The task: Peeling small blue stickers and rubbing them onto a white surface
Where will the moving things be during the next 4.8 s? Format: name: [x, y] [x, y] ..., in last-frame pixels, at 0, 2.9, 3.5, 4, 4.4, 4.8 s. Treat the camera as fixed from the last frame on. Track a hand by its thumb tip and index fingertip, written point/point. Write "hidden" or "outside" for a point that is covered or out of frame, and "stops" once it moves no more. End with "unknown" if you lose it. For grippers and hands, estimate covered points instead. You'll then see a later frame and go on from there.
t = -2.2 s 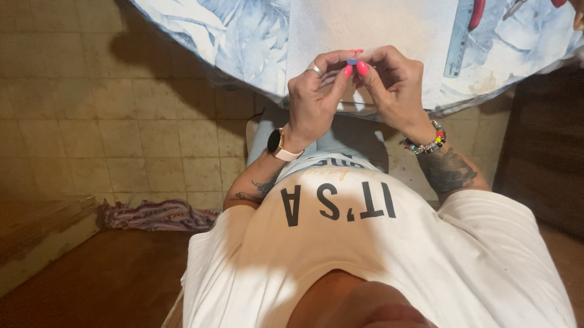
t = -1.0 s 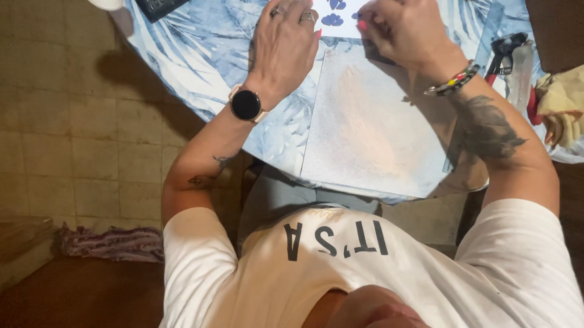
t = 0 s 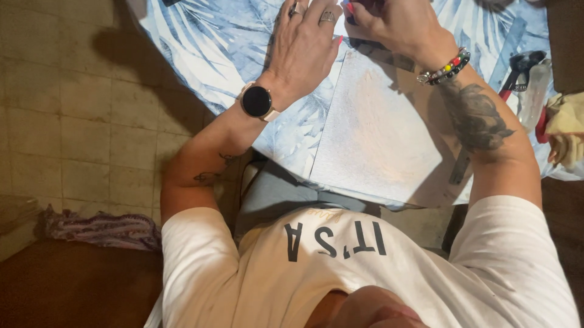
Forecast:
left hand: [343, 34]/[338, 11] [359, 44]/outside [356, 45]/outside [357, 42]/outside stops
right hand: [353, 6]/[372, 14] [369, 5]/[392, 21] [368, 3]/[386, 21] [373, 6]/[393, 24] [368, 4]/[387, 22] [372, 4]/[395, 21]

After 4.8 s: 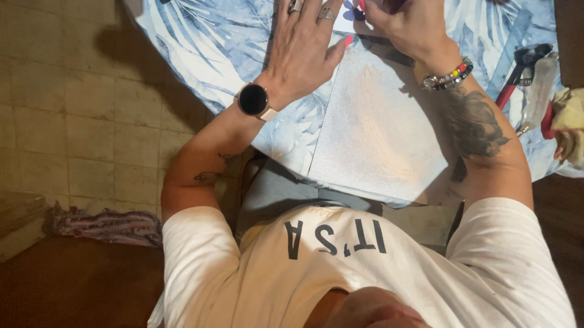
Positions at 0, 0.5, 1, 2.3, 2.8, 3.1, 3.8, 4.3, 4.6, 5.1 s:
small blue petal-shaped piece: hidden [421, 99] [452, 169] hidden hidden hidden hidden hidden hidden hidden
left hand: [350, 35]/outside [420, 108]/[409, 105] [466, 182]/[433, 180] [375, 195]/[386, 166] [377, 202]/[386, 168] [380, 210]/[388, 170] [375, 210]/[389, 170] [376, 213]/[390, 169] stops
right hand: outside/[392, 15] [414, 98]/[433, 90] [472, 167]/[442, 161] [408, 158]/[422, 164] [381, 113]/[392, 120] [420, 171]/[426, 174] [425, 177]/[430, 177] [412, 161]/[419, 163] [381, 91]/[394, 101] [411, 155]/[416, 160]

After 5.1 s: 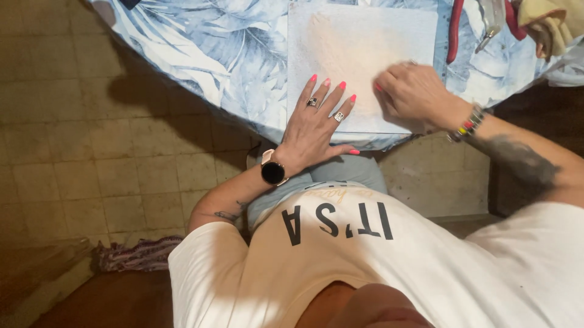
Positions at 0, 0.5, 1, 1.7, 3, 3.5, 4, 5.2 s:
small blue petal-shaped piece: hidden hidden [374, 80] [369, 82] hidden hidden [401, 78] hidden
left hand: [356, 153]/[354, 98] [357, 151]/[354, 98] [364, 97]/[363, 73] [367, 91]/[367, 75] [364, 143]/[356, 102] [363, 147]/[355, 103] [370, 148]/[359, 99] [363, 147]/[357, 99]
right hand: [377, 85]/[385, 90] [371, 86]/[384, 90] [382, 72]/[377, 93] [375, 83]/[363, 98] [376, 91]/[391, 97] [327, 47]/[339, 54] [406, 76]/[403, 92] [382, 94]/[396, 101]

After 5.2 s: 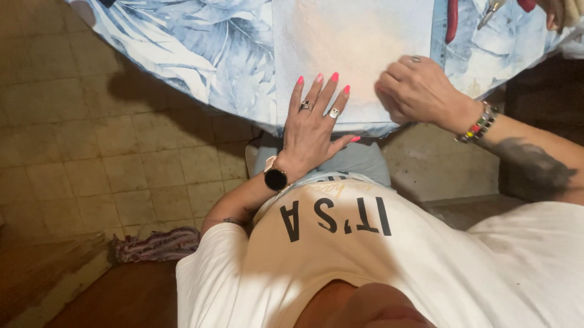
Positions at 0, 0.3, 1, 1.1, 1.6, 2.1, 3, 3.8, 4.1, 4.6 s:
small blue petal-shaped piece: hidden hidden [388, 69] [381, 70] [367, 78] hidden hidden [369, 71] [365, 76] hidden
left hand: [357, 138]/[349, 89] [356, 139]/[347, 90] [385, 104]/[374, 62] [380, 93]/[375, 58] [363, 86]/[368, 68] [353, 120]/[345, 87] [356, 133]/[345, 89] [371, 107]/[353, 72] [366, 83]/[364, 72] [361, 115]/[353, 75]
right hand: [376, 82]/[391, 89] [324, 38]/[339, 45] [394, 69]/[381, 82] [388, 66]/[372, 80] [372, 74]/[369, 89] [381, 82]/[395, 85] [361, 78]/[375, 83] [370, 66]/[369, 78] [369, 74]/[359, 84] [380, 84]/[391, 86]

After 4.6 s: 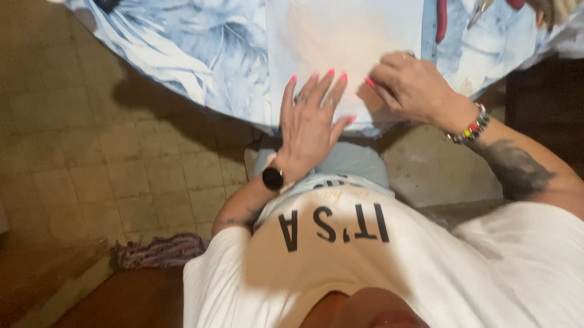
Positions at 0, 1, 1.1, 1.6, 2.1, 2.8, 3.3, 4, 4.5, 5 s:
left hand: [352, 112]/[343, 73] [348, 137]/[338, 93] [348, 137]/[338, 93] [348, 139]/[337, 94] [347, 140]/[338, 94] [352, 88]/[347, 68] [348, 91]/[353, 76] [345, 128]/[334, 90] [343, 131]/[334, 88] [341, 133]/[333, 87]
right hand: [371, 82]/[381, 83] [376, 83]/[384, 88] [352, 74]/[361, 79] [373, 85]/[373, 85] [314, 37]/[324, 41] [359, 70]/[346, 79] [355, 79]/[359, 94] [341, 71]/[347, 72] [374, 88]/[376, 81] [312, 39]/[330, 46]

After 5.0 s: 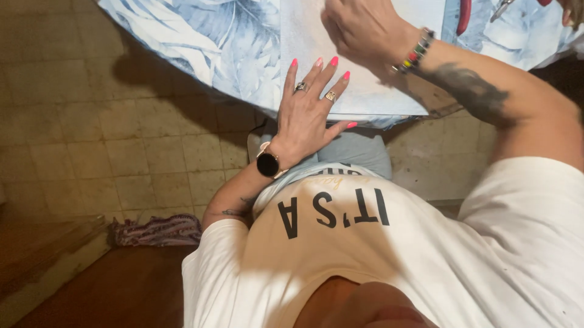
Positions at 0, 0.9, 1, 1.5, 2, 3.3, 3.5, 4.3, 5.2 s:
small blue petal-shaped piece: hidden [374, 63] hidden hidden hidden [363, 79] [362, 82] hidden hidden
left hand: [352, 125]/[348, 76] [375, 91]/[372, 52] [371, 92]/[374, 52] [353, 117]/[354, 86] [355, 128]/[352, 89] [361, 94]/[372, 67] [359, 93]/[371, 69] [355, 123]/[354, 87] [354, 131]/[352, 88]
right hand: [330, 23]/[348, 32] [379, 63]/[370, 75] [373, 69]/[365, 80] [378, 78]/[394, 84] [324, 15]/[336, 25] [368, 80]/[358, 89] [369, 82]/[363, 95] [332, 23]/[337, 30] [342, 55]/[351, 51]

